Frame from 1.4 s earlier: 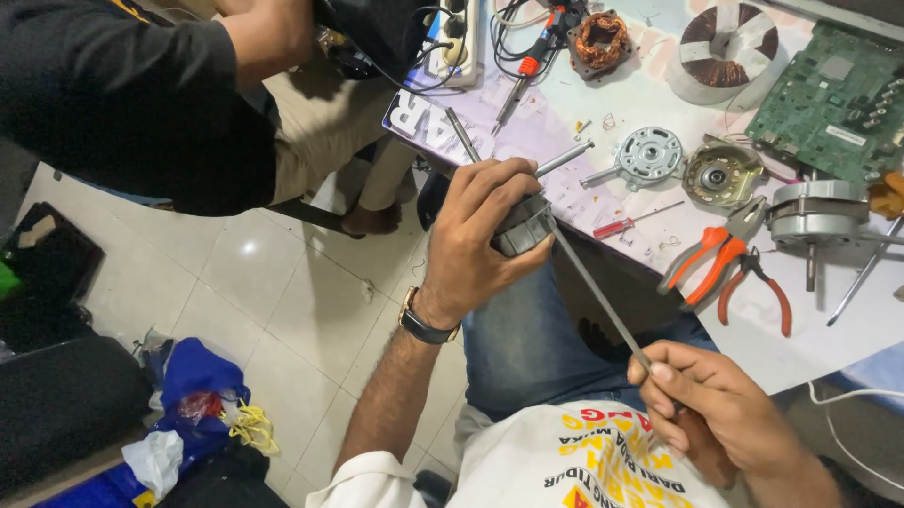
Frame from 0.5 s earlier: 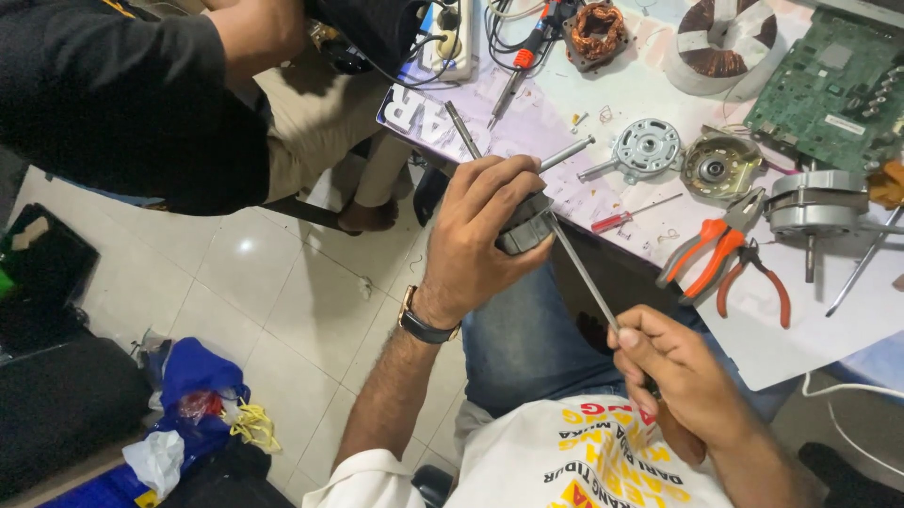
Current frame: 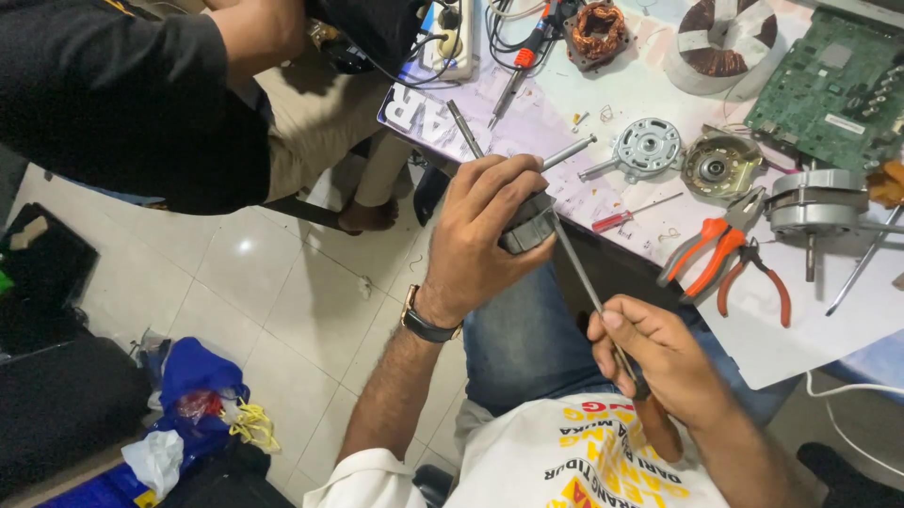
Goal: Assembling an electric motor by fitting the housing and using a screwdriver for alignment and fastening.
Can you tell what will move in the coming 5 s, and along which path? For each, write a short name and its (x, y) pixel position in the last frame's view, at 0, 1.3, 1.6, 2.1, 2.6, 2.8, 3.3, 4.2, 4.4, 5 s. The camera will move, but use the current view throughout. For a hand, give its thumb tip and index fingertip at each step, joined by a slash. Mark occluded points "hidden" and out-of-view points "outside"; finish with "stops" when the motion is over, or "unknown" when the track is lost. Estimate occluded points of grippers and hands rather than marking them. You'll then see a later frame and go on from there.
gray electric motor with long shaft: (524, 220) (673, 119) (671, 125) (671, 140) (670, 155) (666, 163) (666, 185) (657, 203) (652, 204) (660, 179)
long wooden-handled screwdriver: (612, 333) (692, 249) (694, 245) (689, 254) (680, 266) (675, 276) (661, 301) (652, 314) (654, 314) (668, 298)
left hand: (558, 214)/(544, 182) (691, 133)/(715, 75) (687, 146)/(712, 84) (681, 157)/(710, 100) (685, 172)/(715, 114) (673, 181)/(709, 124) (670, 207)/(712, 157) (650, 221)/(702, 187) (648, 223)/(695, 188) (665, 203)/(702, 160)
right hand: (604, 315)/(595, 340) (686, 187)/(692, 203) (691, 183)/(701, 185) (685, 188)/(697, 198) (696, 186)/(687, 201) (698, 190)/(682, 201) (689, 213)/(671, 224) (676, 235)/(664, 242) (663, 242)/(661, 242) (658, 371)/(671, 349)

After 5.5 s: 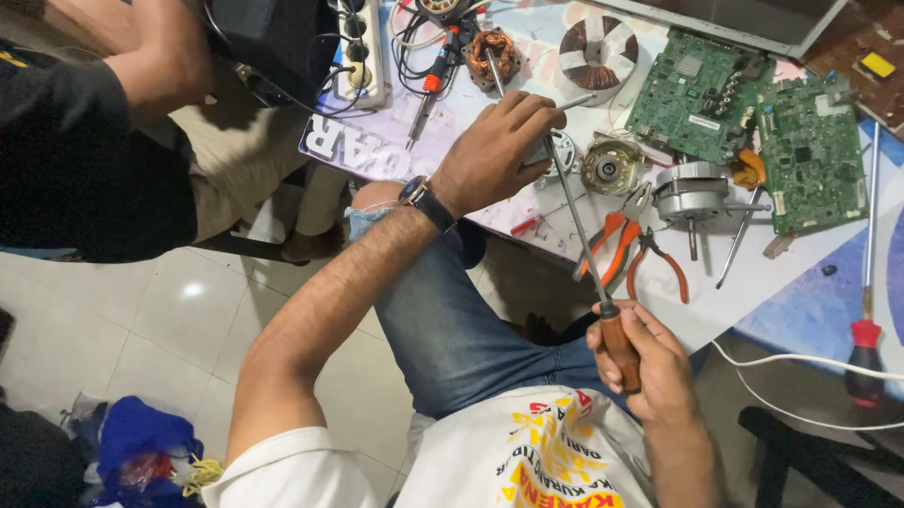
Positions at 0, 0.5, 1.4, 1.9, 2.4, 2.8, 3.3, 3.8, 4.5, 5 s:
gray electric motor with long shaft: (533, 144) (527, 135) (516, 111) (423, 65) (407, 56) (409, 54) (397, 50) (384, 57) (388, 58) (416, 49)
long wooden-handled screwdriver: (589, 262) (577, 251) (617, 269) (571, 195) (498, 162) (465, 158) (396, 159) stops
left hand: (550, 163)/(559, 126) (551, 152)/(549, 122) (541, 122)/(520, 82) (374, 45)/(409, 35) (356, 43)/(409, 30) (365, 50)/(396, 29) (360, 52)/(383, 39) (358, 62)/(365, 57) (363, 60)/(368, 61) (399, 56)/(390, 33)
right hand: (625, 313)/(598, 313) (614, 307)/(613, 306) (626, 308)/(624, 294) (629, 236)/(638, 214) (621, 205)/(624, 185) (616, 201)/(619, 184) (516, 138)/(506, 123) (510, 111)/(506, 125) (496, 122)/(493, 120) (481, 107)/(480, 111)

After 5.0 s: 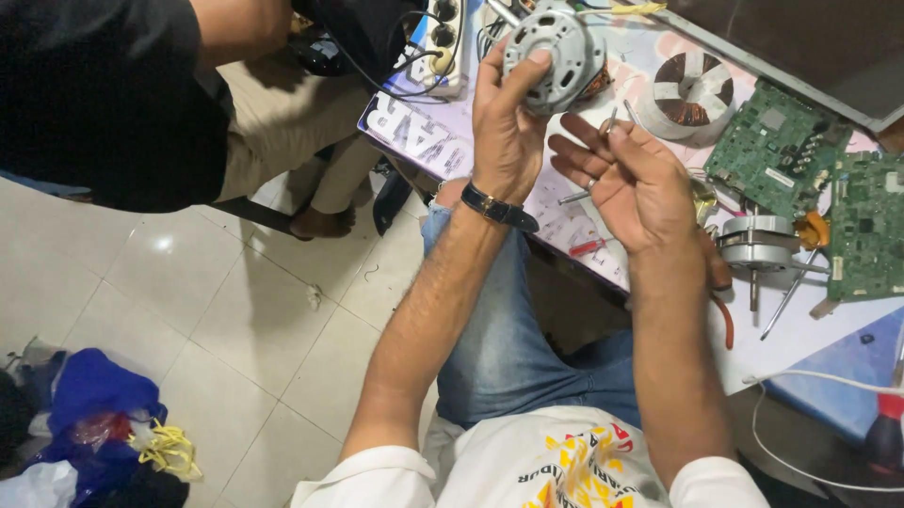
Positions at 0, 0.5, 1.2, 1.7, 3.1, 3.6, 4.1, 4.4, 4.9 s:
gray electric motor with long shaft: (552, 59) (626, 64) (650, 110) (642, 94) (638, 105) (596, 67) (617, 82) (651, 109) (647, 114)
small metal screw: (612, 121) (706, 111) (717, 109) hidden hidden hidden (663, 73) (729, 74) (733, 96)
left hand: (542, 65)/(520, 35) (618, 102)/(575, 44) (656, 158)/(648, 57) (643, 138)/(623, 52) (631, 143)/(613, 56) (601, 111)/(560, 30) (619, 134)/(595, 42) (642, 156)/(640, 65) (642, 160)/(639, 73)
right hand: (611, 133)/(606, 137) (695, 123)/(700, 122) (705, 125)/(709, 115) (685, 124)/(684, 132) (674, 108)/(693, 99) (562, 151)/(569, 152) (664, 87)/(673, 73) (735, 64)/(741, 56) (737, 104)/(732, 84)

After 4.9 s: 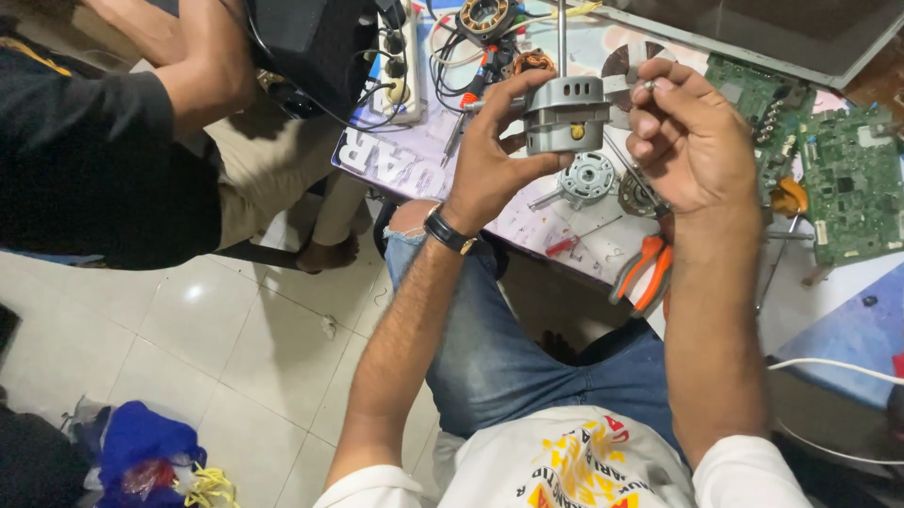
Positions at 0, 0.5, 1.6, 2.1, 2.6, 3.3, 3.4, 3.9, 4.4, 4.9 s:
gray electric motor with long shaft: (566, 114) (557, 127) (557, 156) (548, 155) (547, 154) (553, 149) stops
small metal screw: (648, 85) (685, 113) hidden hidden hidden hidden hidden hidden hidden hidden
left hand: (572, 158)/(549, 79) (560, 161)/(540, 97) (558, 186)/(549, 124) (537, 182)/(533, 128) (535, 180)/(533, 125) (564, 179)/(569, 115) (566, 174)/(577, 125) (564, 176)/(571, 133) stops
right hand: (654, 91)/(644, 74) (693, 115)/(687, 104) (595, 135)/(595, 131) (581, 135)/(582, 132) (577, 138)/(576, 136) (580, 142)/(574, 138) (583, 143)/(574, 136) (594, 160)/(578, 142) (596, 162)/(577, 142) (591, 167)/(579, 142)

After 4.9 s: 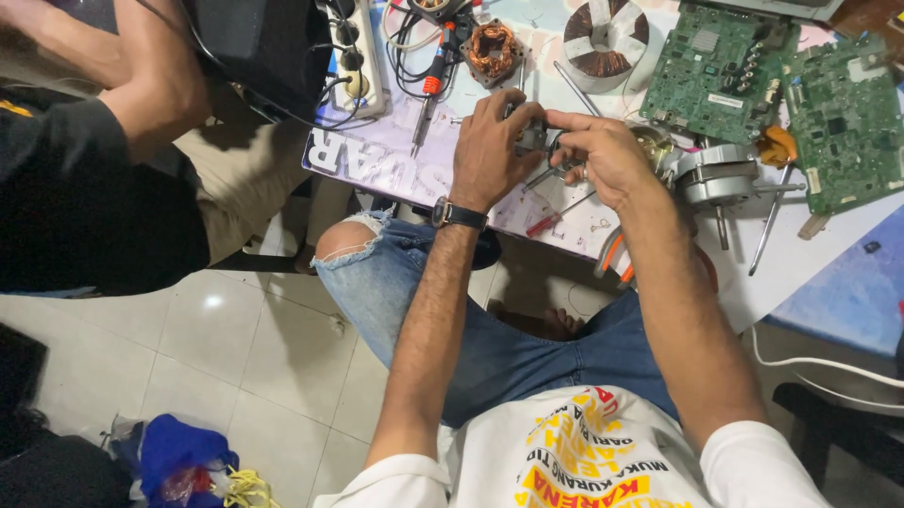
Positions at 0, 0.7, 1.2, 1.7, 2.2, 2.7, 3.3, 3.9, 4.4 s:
long wooden-handled screwdriver: (582, 96) (623, 149) (628, 207) (588, 245) (583, 247) (583, 248) (577, 253) (574, 257) (570, 256)
right hand: (561, 143)/(548, 117) (643, 182)/(644, 180) (648, 262)/(647, 238) (603, 286)/(597, 271) (591, 283)/(591, 269) (586, 285)/(593, 265) (589, 279)/(576, 269) (582, 276)/(570, 276) (569, 262)/(575, 265)

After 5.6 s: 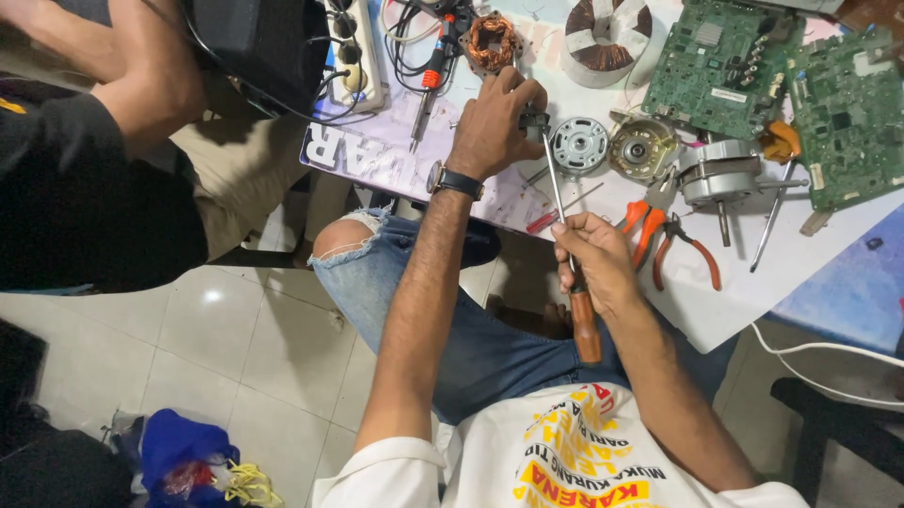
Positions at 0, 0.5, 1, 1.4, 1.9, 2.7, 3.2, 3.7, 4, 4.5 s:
long wooden-handled screwdriver: (568, 246) (564, 246) (559, 239) (562, 235) (559, 240) (564, 221) (564, 241) (560, 241) stops
right hand: (554, 226)/(563, 234) (559, 208)/(551, 224) (552, 194)/(548, 204) (551, 189)/(549, 196) (559, 177)/(545, 192) (556, 150)/(556, 162) (553, 171)/(554, 180) (548, 171)/(550, 176) (551, 170)/(547, 181) (547, 164)/(541, 176)

